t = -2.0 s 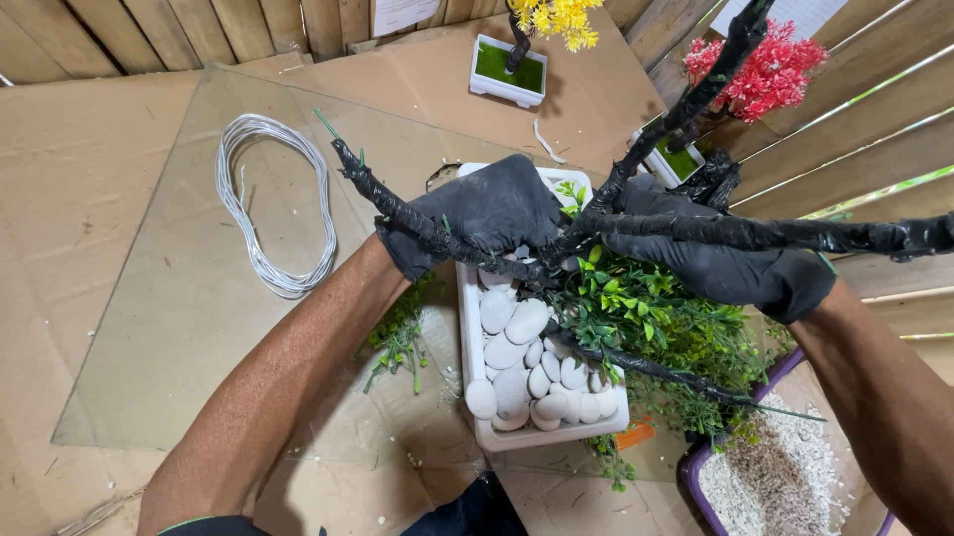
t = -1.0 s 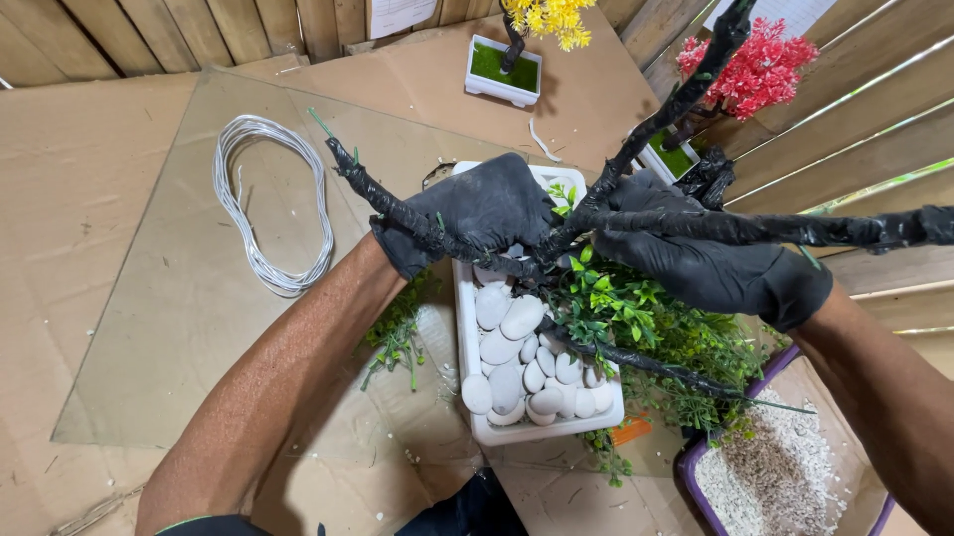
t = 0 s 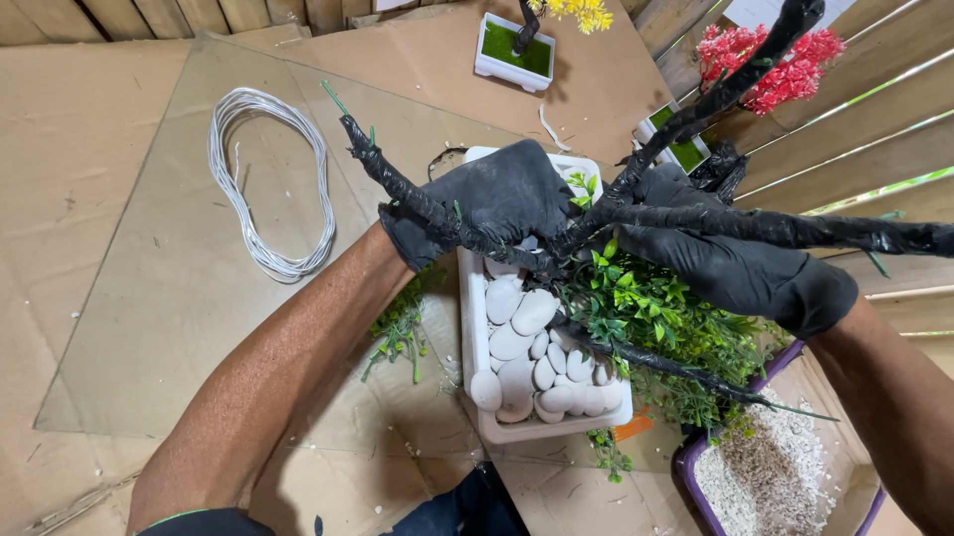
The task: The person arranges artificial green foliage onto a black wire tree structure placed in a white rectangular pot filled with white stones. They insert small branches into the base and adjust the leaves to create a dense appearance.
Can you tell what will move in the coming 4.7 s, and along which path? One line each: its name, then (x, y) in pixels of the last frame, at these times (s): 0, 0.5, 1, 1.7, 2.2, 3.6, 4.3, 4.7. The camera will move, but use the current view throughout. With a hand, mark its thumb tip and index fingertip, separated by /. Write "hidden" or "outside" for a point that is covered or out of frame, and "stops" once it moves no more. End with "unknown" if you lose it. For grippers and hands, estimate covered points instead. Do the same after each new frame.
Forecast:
green sprig with pointed leaves: (590, 208) (590, 208) (591, 212) (622, 237) (627, 248) (637, 251) stops
left hand: (546, 222)/(541, 234) (543, 234)/(518, 229) (537, 233)/(505, 220) (582, 218)/(565, 229) (573, 225)/(581, 227) (549, 159)/(573, 139) (338, 285)/(361, 253) (436, 404)/(434, 365)
right hand: (637, 233)/(592, 212) (626, 259)/(587, 226) (605, 248)/(575, 225) (735, 185)/(687, 175) (812, 234)/(742, 197) (892, 313)/(815, 283) (686, 505)/(646, 470) (627, 515)/(606, 497)

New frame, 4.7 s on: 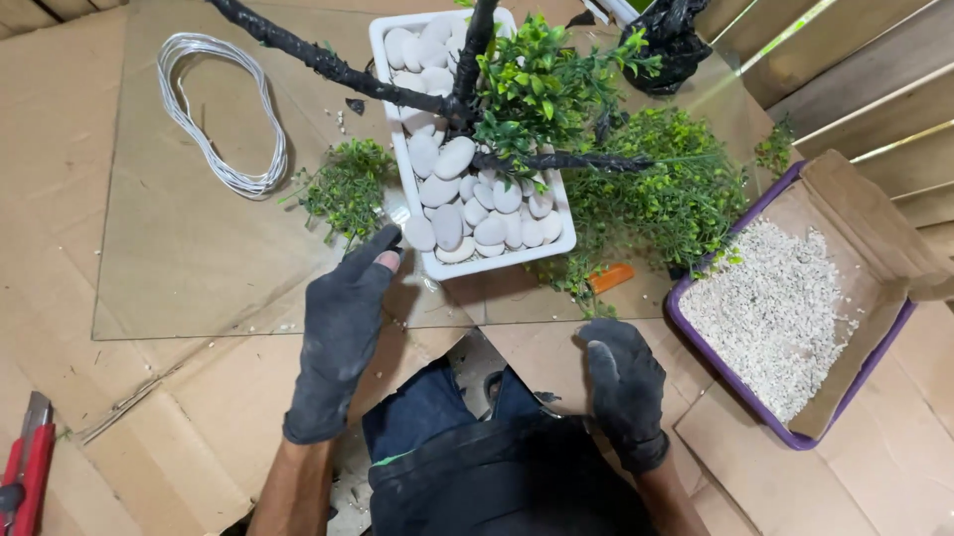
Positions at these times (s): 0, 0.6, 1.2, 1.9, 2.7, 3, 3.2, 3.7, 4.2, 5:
left hand: (391, 259)/(388, 231) (386, 282)/(380, 259) (398, 289)/(391, 268) (419, 267)/(413, 250) (432, 269)/(424, 235) (434, 267)/(423, 235) (443, 265)/(422, 227) (436, 269)/(435, 252) (432, 259)/(423, 239) (405, 245)/(395, 241)
right hand: (601, 343)/(583, 334) (564, 308)/(552, 296) (600, 266)/(585, 257) (556, 244)/(571, 218) (555, 254)/(566, 214) (553, 254)/(565, 216) (553, 254)/(564, 214) (555, 252)/(562, 216) (566, 240)/(558, 232) (539, 255)/(534, 247)

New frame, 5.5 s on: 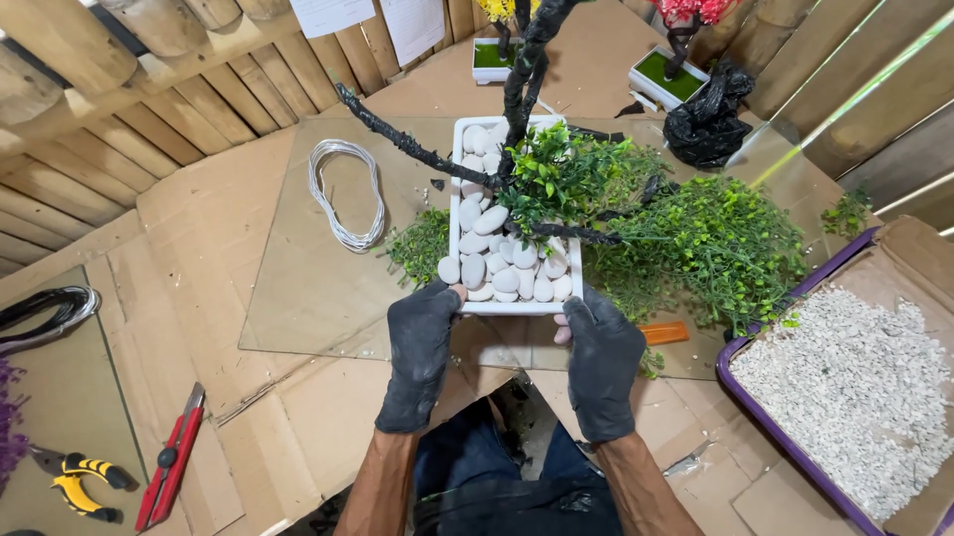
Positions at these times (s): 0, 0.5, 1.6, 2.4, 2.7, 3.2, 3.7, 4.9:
white oval stone: (449, 270) (446, 245) hidden hidden hidden hidden hidden hidden
left hand: (463, 302)/(459, 291) (454, 260)/(446, 256) (434, 222)/(422, 209) (437, 240)/(431, 228) (435, 239)/(437, 230) (449, 296)/(434, 279) (466, 306)/(440, 285) (463, 303)/(442, 281)
right hand: (567, 300)/(565, 295) (567, 301)/(567, 293) (566, 302)/(569, 290) (566, 300)/(565, 280) (568, 301)/(570, 281) (572, 301)/(568, 282) (576, 308)/(572, 292) (570, 309)/(561, 324)

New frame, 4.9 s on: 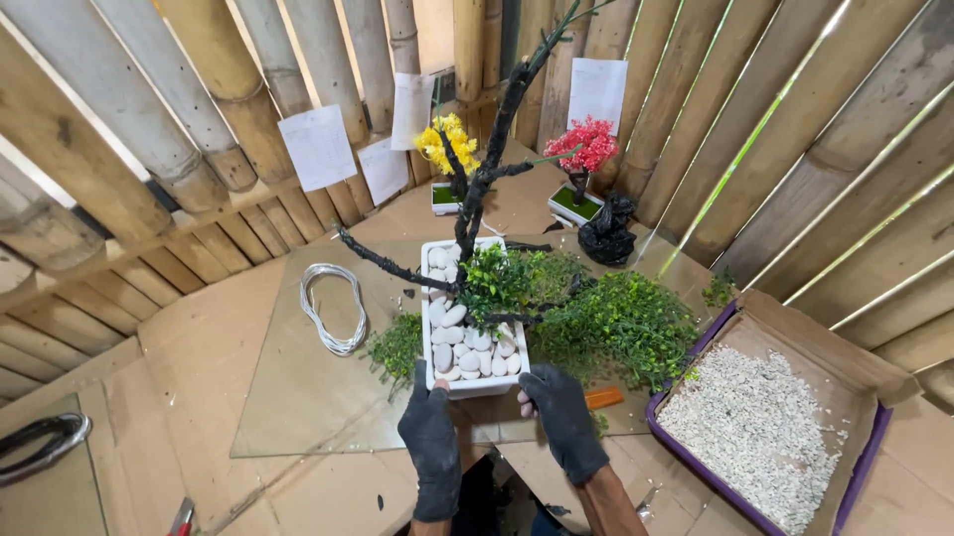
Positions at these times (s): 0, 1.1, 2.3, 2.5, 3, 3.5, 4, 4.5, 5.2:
green sprig with round leaves: hidden (634, 306) (660, 225) (663, 211) (614, 270) (620, 285) (625, 311) (643, 265) (628, 312)
left hand: (438, 381)/(419, 366) (439, 381)/(417, 367) (432, 412)/(428, 397) (528, 408)/(526, 388) (632, 322)/(596, 295) (610, 335)/(610, 321) (602, 352)/(585, 329) (623, 330)/(613, 298) (630, 334)/(629, 325)
right hand: (523, 376)/(518, 389) (632, 314)/(629, 310) (669, 208)/(669, 204) (670, 198)/(667, 194) (618, 258)/(623, 251) (621, 274)/(631, 246) (600, 309)/(610, 291) (648, 280)/(644, 278) (629, 326)/(627, 312)

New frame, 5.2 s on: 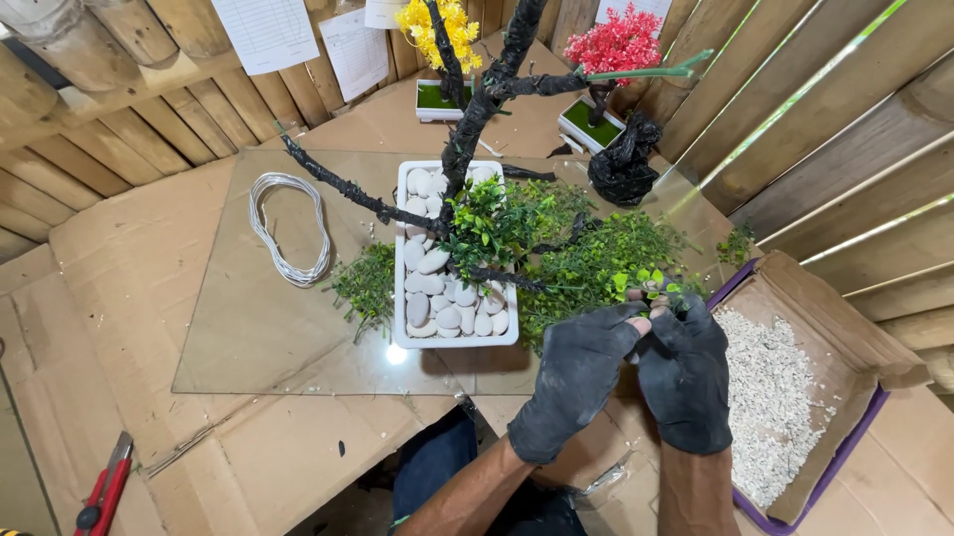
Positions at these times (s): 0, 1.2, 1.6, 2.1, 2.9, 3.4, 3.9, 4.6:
green sprig with round leaves: (648, 287) (652, 294) (701, 297) (694, 299) (665, 296) (697, 321) (662, 317) (617, 204)
left hand: (647, 317)/(645, 304) (602, 340)/(588, 296) (604, 355)/(604, 328) (583, 332)/(593, 317) (552, 361)/(551, 331) (478, 318)/(483, 291) (469, 299)/(468, 301) (487, 319)/(488, 290)
right hand: (646, 305)/(646, 286) (629, 330)/(626, 308) (624, 331)/(629, 312) (609, 332)/(617, 301) (596, 333)/(602, 314) (606, 299)/(596, 315) (592, 325)/(570, 338) (549, 230)/(553, 218)

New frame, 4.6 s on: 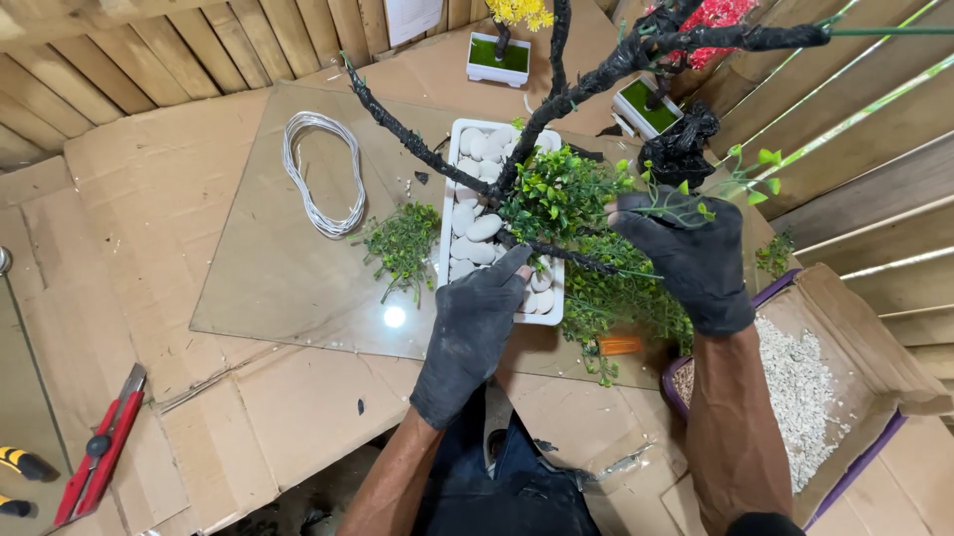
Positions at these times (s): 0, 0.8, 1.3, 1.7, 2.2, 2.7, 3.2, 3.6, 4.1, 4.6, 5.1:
green sprig with round leaves: (698, 194) (642, 154) (613, 163) (591, 180) (593, 183) (586, 184) (587, 187) (590, 202) (602, 231) (592, 252) (602, 250)
left hand: (525, 296)/(531, 266) (530, 286)/(535, 269) (581, 266)/(565, 240) (561, 278)/(551, 245) (530, 283)/(524, 253) (532, 276)/(527, 243) (529, 276)/(524, 245) (533, 274)/(528, 244) (530, 272)/(522, 245) (532, 267)/(521, 245) (529, 262)/(522, 235)
right hand: (617, 212)/(623, 200) (593, 225)/(586, 205) (582, 224)/(582, 226) (555, 253)/(565, 236) (558, 236)/(563, 219) (546, 237)/(552, 214) (561, 234)/(566, 211) (556, 239)/(555, 210) (567, 245)/(555, 202) (571, 255)/(554, 218) (566, 246)/(548, 212)

